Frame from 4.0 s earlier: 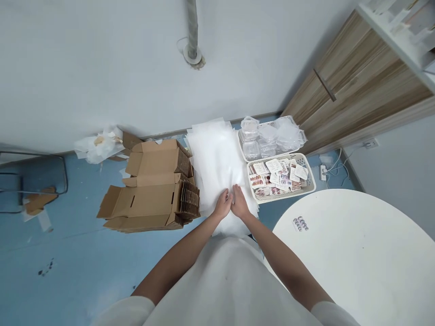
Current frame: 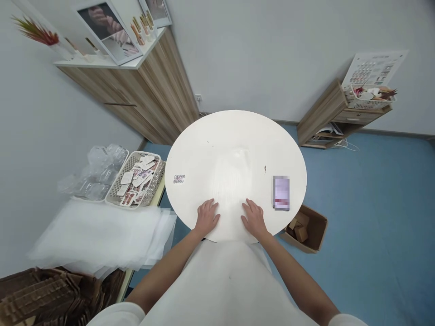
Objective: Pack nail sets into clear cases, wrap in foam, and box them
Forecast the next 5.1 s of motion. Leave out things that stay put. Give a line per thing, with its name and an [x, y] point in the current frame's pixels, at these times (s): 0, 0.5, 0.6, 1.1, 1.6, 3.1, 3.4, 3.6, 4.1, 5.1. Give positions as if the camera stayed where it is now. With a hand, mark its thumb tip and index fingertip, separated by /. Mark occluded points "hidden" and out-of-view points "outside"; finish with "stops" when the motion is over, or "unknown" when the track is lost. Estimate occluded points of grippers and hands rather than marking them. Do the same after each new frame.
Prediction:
white foam sheet: [231, 192] [231, 190] [231, 190] [221, 192] [130, 227] [101, 233] stops
clear plastic hinged case: hidden hidden hidden hidden hidden [93, 162] [95, 164] [86, 167] [139, 204] [236, 211]
left hand: [218, 214]/[219, 205] [221, 219]/[220, 206] [221, 215]/[216, 201] [205, 211]/[206, 208] [121, 256]/[126, 254] [94, 168]/[87, 163] [91, 166]/[85, 162] [85, 171]/[79, 168] [125, 210]/[131, 205] [227, 210]/[231, 211]
right hand: [245, 216]/[243, 205] [243, 219]/[241, 209] [243, 215]/[246, 202] [229, 206]/[232, 198] [126, 221]/[130, 218] [97, 166]/[96, 155] [92, 170]/[92, 158] [88, 172]/[90, 160] [144, 206]/[153, 199] [243, 219]/[243, 214]

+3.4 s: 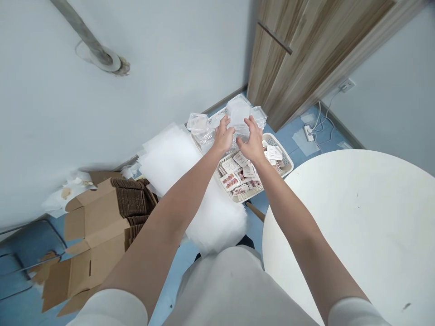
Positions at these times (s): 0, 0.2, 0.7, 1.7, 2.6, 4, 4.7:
clear plastic hinged case: [239, 127] [240, 135] [272, 236] outside outside [326, 293] [323, 288]
left hand: [233, 126]/[229, 113] [235, 138]/[228, 126] [258, 240]/[256, 225] outside outside [312, 301]/[313, 282] [307, 298]/[310, 279]
right hand: [236, 136]/[244, 120] [243, 148]/[252, 132] [284, 264]/[290, 252] outside outside outside/[330, 307] [328, 321]/[324, 301]

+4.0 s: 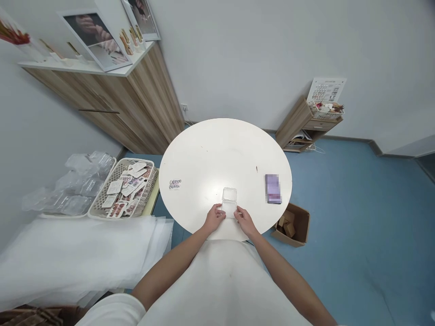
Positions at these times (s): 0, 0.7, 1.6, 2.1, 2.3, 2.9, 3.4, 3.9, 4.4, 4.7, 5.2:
clear plastic hinged case: [229, 203] [228, 202] [231, 193] stops
card of purple press-on nails: [175, 184] [175, 184] [175, 184] [175, 184] [175, 184] [176, 184] [175, 185] [176, 186] [207, 196] [228, 204] [231, 199]
left hand: [226, 215]/[222, 206] [224, 217]/[221, 207] [228, 211]/[223, 200] [195, 205]/[195, 198] [173, 196]/[171, 188] [173, 192]/[173, 180] [173, 192]/[174, 182] [174, 192]/[172, 180] [203, 204]/[205, 188] [223, 212]/[225, 196] [226, 207]/[228, 192]
right hand: [236, 213]/[235, 207] [234, 214]/[235, 208] [238, 208]/[235, 202] [223, 202]/[222, 197] [196, 196]/[196, 188] [181, 190]/[182, 179] [181, 190]/[181, 183] [182, 193]/[181, 180] [211, 204]/[214, 186] [231, 212]/[233, 197] [235, 207]/[235, 193]

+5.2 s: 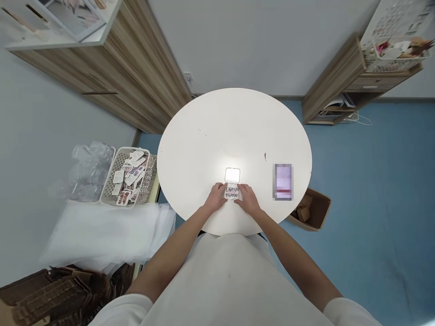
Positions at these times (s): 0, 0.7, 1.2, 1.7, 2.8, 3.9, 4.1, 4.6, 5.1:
clear plastic hinged case: [232, 184] [230, 189] [225, 206] [221, 211] [225, 210] [213, 194] [197, 187] [170, 170] [168, 164]
card of purple press-on nails: [232, 192] [230, 196] [223, 215] [220, 219] [225, 211] [213, 194] [197, 187] [170, 171] [168, 165]
left hand: [226, 200]/[229, 184] [226, 200]/[224, 187] [217, 210]/[220, 201] [211, 218]/[217, 208] [215, 207]/[219, 201] [208, 200]/[207, 191] [193, 194]/[190, 186] [163, 174]/[165, 170] [161, 170]/[162, 165]
right hand: [236, 200]/[236, 185] [235, 204]/[238, 189] [231, 221]/[235, 206] [229, 211]/[231, 201] [233, 217]/[236, 206] [218, 199]/[223, 190] [200, 194]/[205, 183] [171, 178]/[177, 168] [168, 174]/[175, 162]

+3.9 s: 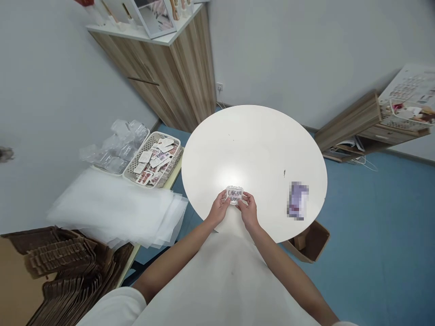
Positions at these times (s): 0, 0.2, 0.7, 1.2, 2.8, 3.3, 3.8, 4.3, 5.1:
white foam sheet: [119, 210] [119, 210] [119, 210] [119, 210] [123, 211] [128, 203] [127, 206] [150, 203] [233, 190]
clear plastic hinged case: [235, 195] [220, 185] [195, 164] [195, 158] stops
card of purple press-on nails: [235, 195] [220, 185] [195, 164] [195, 159] stops
left hand: [229, 199]/[227, 191] [216, 190]/[212, 183] [190, 165]/[189, 163] [188, 162]/[187, 157] [137, 223]/[137, 221] [133, 216]/[131, 216] [142, 222]/[137, 220] [145, 217]/[143, 215] [219, 199]/[213, 187]
right hand: [240, 201]/[243, 194] [223, 192]/[228, 183] [195, 171]/[201, 164] [193, 167]/[200, 158] [123, 213]/[126, 209] [133, 196]/[138, 193] [129, 203]/[124, 195] [154, 190]/[145, 188] [251, 202]/[255, 188]

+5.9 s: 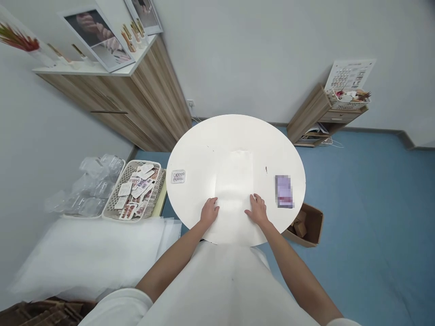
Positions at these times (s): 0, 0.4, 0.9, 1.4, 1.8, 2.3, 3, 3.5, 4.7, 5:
clear plastic hinged case: [178, 177] [178, 177] [178, 177] [178, 177] [178, 177] [178, 177] [192, 180] [233, 202] [235, 208] [235, 208]
card of purple press-on nails: [178, 177] [178, 177] [178, 177] [178, 177] [178, 177] [178, 177] [192, 180] [233, 202] [236, 208] [236, 208]
left hand: [217, 208]/[219, 200] [217, 211]/[217, 201] [219, 220]/[223, 209] [220, 214]/[223, 204] [210, 212]/[211, 200] [174, 185]/[170, 179] [185, 186]/[186, 181] [224, 206]/[226, 200] [224, 230]/[225, 220] [220, 221]/[223, 221]
right hand: [247, 211]/[250, 196] [248, 212]/[251, 197] [244, 225]/[243, 214] [244, 219]/[243, 209] [229, 213]/[228, 202] [183, 186]/[187, 180] [197, 189]/[198, 179] [241, 213]/[239, 202] [244, 224]/[242, 225] [244, 235]/[245, 223]

